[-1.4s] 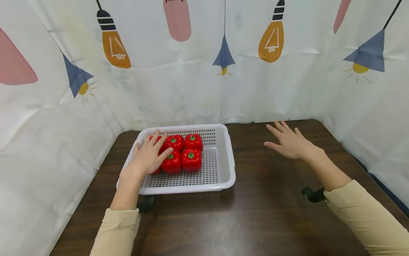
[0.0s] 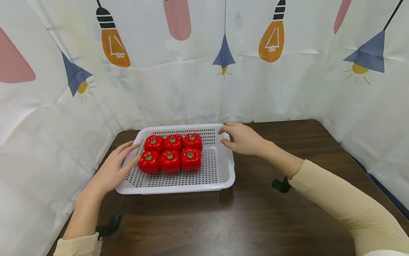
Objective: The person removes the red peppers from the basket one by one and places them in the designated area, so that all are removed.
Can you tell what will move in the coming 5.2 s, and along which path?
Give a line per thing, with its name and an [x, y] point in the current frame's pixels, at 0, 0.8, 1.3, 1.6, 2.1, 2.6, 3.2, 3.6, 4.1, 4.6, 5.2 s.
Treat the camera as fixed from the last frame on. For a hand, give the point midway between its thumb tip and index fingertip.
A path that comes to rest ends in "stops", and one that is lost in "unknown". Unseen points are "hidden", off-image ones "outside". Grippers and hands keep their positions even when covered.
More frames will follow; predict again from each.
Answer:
red bell pepper: [191, 160] [191, 160] [191, 160] [190, 160] [190, 160] [190, 161] [191, 162] [197, 160] [203, 155] [210, 147] [226, 136]
left hand: [130, 153] [122, 168] [123, 172] stops
right hand: [215, 139] [190, 150] [181, 157] [180, 158] [181, 163] [182, 165] [183, 167] [189, 163] [195, 159] [202, 150] [219, 138]

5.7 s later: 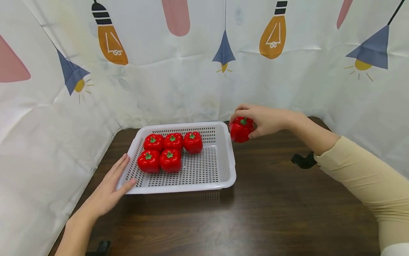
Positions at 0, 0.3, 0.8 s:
red bell pepper: [242, 129] [247, 131] [252, 134]
right hand: [235, 132] [240, 132] [246, 136]

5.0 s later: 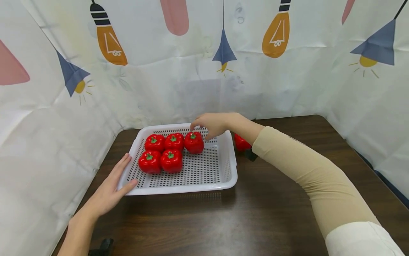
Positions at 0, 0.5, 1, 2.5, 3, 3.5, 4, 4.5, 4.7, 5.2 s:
red bell pepper: [194, 142] [194, 142] [194, 143] [197, 142] [202, 141] [214, 136] [230, 129] [249, 125] [255, 123] [266, 126]
right hand: [191, 138] [186, 142] [185, 143] [187, 144] [193, 143] [206, 139] [223, 130] [242, 125] [249, 124] [260, 127]

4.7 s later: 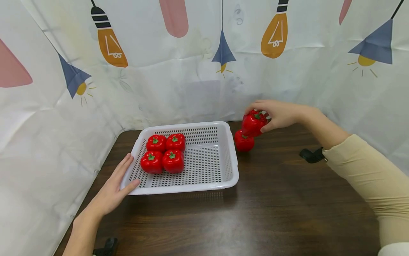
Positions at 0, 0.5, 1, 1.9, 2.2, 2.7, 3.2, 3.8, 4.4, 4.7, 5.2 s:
red bell pepper: [254, 123] [264, 126] [267, 135] [265, 140] stops
right hand: [248, 124] [260, 126] [261, 135] [259, 140] [257, 139] [257, 137] [251, 130] [232, 121] [207, 130] [195, 137] [177, 149]

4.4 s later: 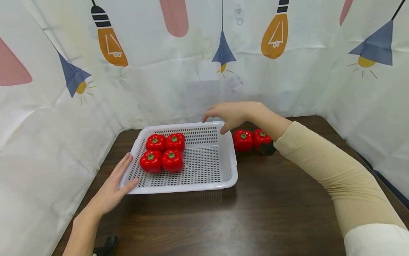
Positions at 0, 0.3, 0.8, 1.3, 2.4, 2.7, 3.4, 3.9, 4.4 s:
red bell pepper: [173, 161] [173, 161] [173, 161] [173, 161] [176, 164] [180, 166] [187, 165] [192, 160] [200, 151]
right hand: [206, 130] [194, 137] [176, 149] [167, 161] [167, 168] [170, 170] [176, 168] [181, 163] [189, 156]

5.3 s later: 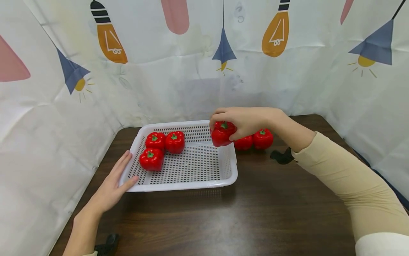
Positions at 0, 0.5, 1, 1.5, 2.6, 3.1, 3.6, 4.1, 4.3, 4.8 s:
red bell pepper: [224, 134] [242, 127] [259, 125] [275, 123] [288, 129] [286, 134] [285, 138] stops
right hand: [216, 137] [235, 131] [254, 126] [269, 124] [282, 130] [281, 134] [280, 137] [278, 137] stops

